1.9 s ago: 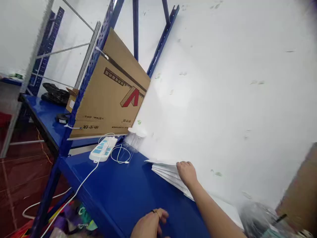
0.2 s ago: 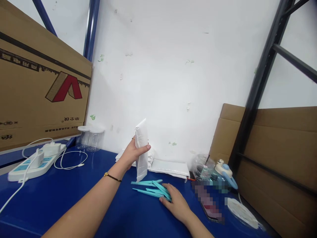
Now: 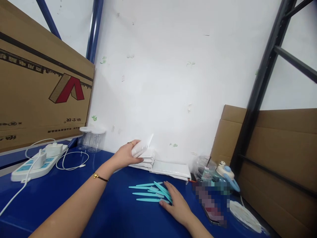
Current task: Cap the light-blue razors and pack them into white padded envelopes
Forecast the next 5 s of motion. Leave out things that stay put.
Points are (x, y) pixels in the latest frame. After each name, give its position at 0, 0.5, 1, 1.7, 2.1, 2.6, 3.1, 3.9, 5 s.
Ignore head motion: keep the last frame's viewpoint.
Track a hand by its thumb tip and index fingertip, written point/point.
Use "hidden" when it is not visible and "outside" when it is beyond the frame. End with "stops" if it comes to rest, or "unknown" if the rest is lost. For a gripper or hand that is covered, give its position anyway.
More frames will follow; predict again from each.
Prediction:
white padded envelope: (139, 149) (103, 178) stops
bunch of light-blue razors: (151, 192) (149, 192) (162, 209) (162, 215) stops
left hand: (141, 161)/(142, 146) (144, 186)/(144, 170) (157, 199)/(157, 195) (160, 191)/(160, 192) (154, 186)/(153, 182) (154, 195)/(155, 194) (142, 200)/(142, 193) (157, 195)/(157, 187) (154, 185)/(157, 182)
right hand: (162, 203)/(164, 183) (155, 204)/(155, 183) (175, 188)/(172, 186) (172, 193)/(172, 194) (179, 191)/(179, 190) (168, 192)/(170, 199) (176, 187)/(176, 190) (172, 188)/(176, 198) (172, 189)/(169, 183)

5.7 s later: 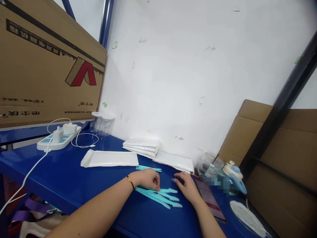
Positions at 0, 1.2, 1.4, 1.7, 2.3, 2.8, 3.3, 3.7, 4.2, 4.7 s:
left hand: (158, 192)/(158, 190) (157, 181)/(155, 178) (159, 188)/(158, 186) (153, 172)/(153, 171) (155, 188)/(154, 185) (152, 178)/(151, 173) (153, 187)/(153, 184) (153, 188)/(158, 183) (150, 172)/(155, 168) (161, 188)/(160, 187)
right hand: (175, 178)/(173, 178) (167, 195)/(169, 192) (167, 192)/(169, 191) (175, 182)/(176, 185) (173, 187)/(176, 196) (177, 180)/(178, 185) (170, 185)/(170, 185) (166, 187)/(164, 185) (176, 183)/(177, 185) (173, 204)/(175, 201)

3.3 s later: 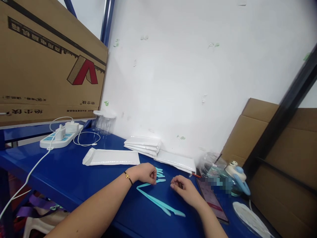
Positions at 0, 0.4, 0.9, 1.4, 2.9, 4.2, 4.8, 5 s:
left hand: (154, 186)/(154, 183) (154, 187)/(159, 182) (151, 171)/(156, 167) (162, 187)/(161, 186) (157, 179)/(155, 179) (149, 190)/(149, 190) (146, 190)/(148, 190) (146, 190)/(147, 190)
right hand: (172, 184)/(171, 185) (167, 186)/(165, 184) (177, 183)/(178, 184) (174, 203)/(177, 200) (180, 185)/(178, 185) (171, 200)/(168, 194) (171, 196)/(170, 197) (171, 196)/(170, 197)

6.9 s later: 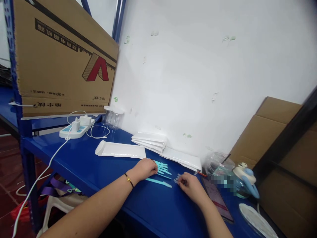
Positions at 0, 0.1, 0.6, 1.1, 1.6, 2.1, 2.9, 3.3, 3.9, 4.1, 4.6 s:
left hand: (156, 172)/(155, 175) (156, 172)/(155, 176) (157, 174)/(157, 178) (153, 170)/(155, 168) (152, 170)/(153, 171) (159, 179)/(159, 179) (157, 170)/(158, 169) (155, 171)/(156, 172) (155, 172)/(156, 173) (155, 171)/(156, 173) (157, 174)/(157, 176)
right hand: (180, 182)/(179, 186) (180, 182)/(179, 186) (175, 182)/(174, 185) (187, 178)/(184, 180) (186, 187)/(184, 187) (178, 185)/(177, 184) (185, 178)/(182, 178) (184, 179)/(181, 180) (175, 179)/(174, 183) (176, 180)/(176, 184) (173, 179)/(172, 184)

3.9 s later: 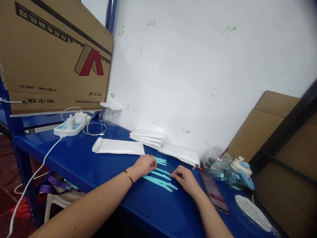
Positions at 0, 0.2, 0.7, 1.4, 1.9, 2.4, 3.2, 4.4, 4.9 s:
left hand: (154, 167)/(155, 169) (154, 167)/(154, 169) (156, 170)/(156, 171) (156, 160)/(155, 161) (162, 162)/(160, 165) (164, 167)/(163, 169) (156, 161)/(154, 162) (164, 162)/(161, 168) (162, 165)/(161, 166)
right hand: (173, 174)/(173, 178) (175, 175)/(174, 179) (172, 175)/(171, 179) (187, 182)/(187, 183) (179, 171)/(179, 174) (177, 171)/(176, 172) (179, 169)/(178, 172) (181, 166)/(178, 165) (185, 167)/(182, 166)

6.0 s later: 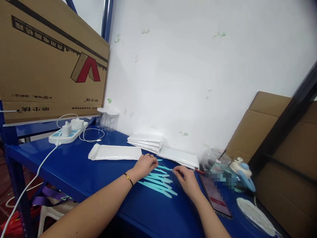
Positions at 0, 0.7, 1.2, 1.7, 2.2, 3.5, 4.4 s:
light-blue razor: hidden (158, 161) (158, 161) (158, 161) (158, 161) (154, 154) (164, 168)
clear razor cap: hidden hidden hidden hidden hidden (181, 183) (175, 171)
left hand: (157, 165)/(157, 167) (158, 168)/(159, 168) (152, 167)/(153, 169) (155, 166)/(155, 168) (158, 169)/(157, 171) (148, 155)/(149, 157) (160, 162)/(154, 170)
right hand: (175, 171)/(173, 173) (177, 171)/(174, 171) (187, 177)/(185, 174) (181, 177)/(181, 179) (173, 176)/(172, 177) (183, 185)/(183, 184) (178, 174)/(177, 172)

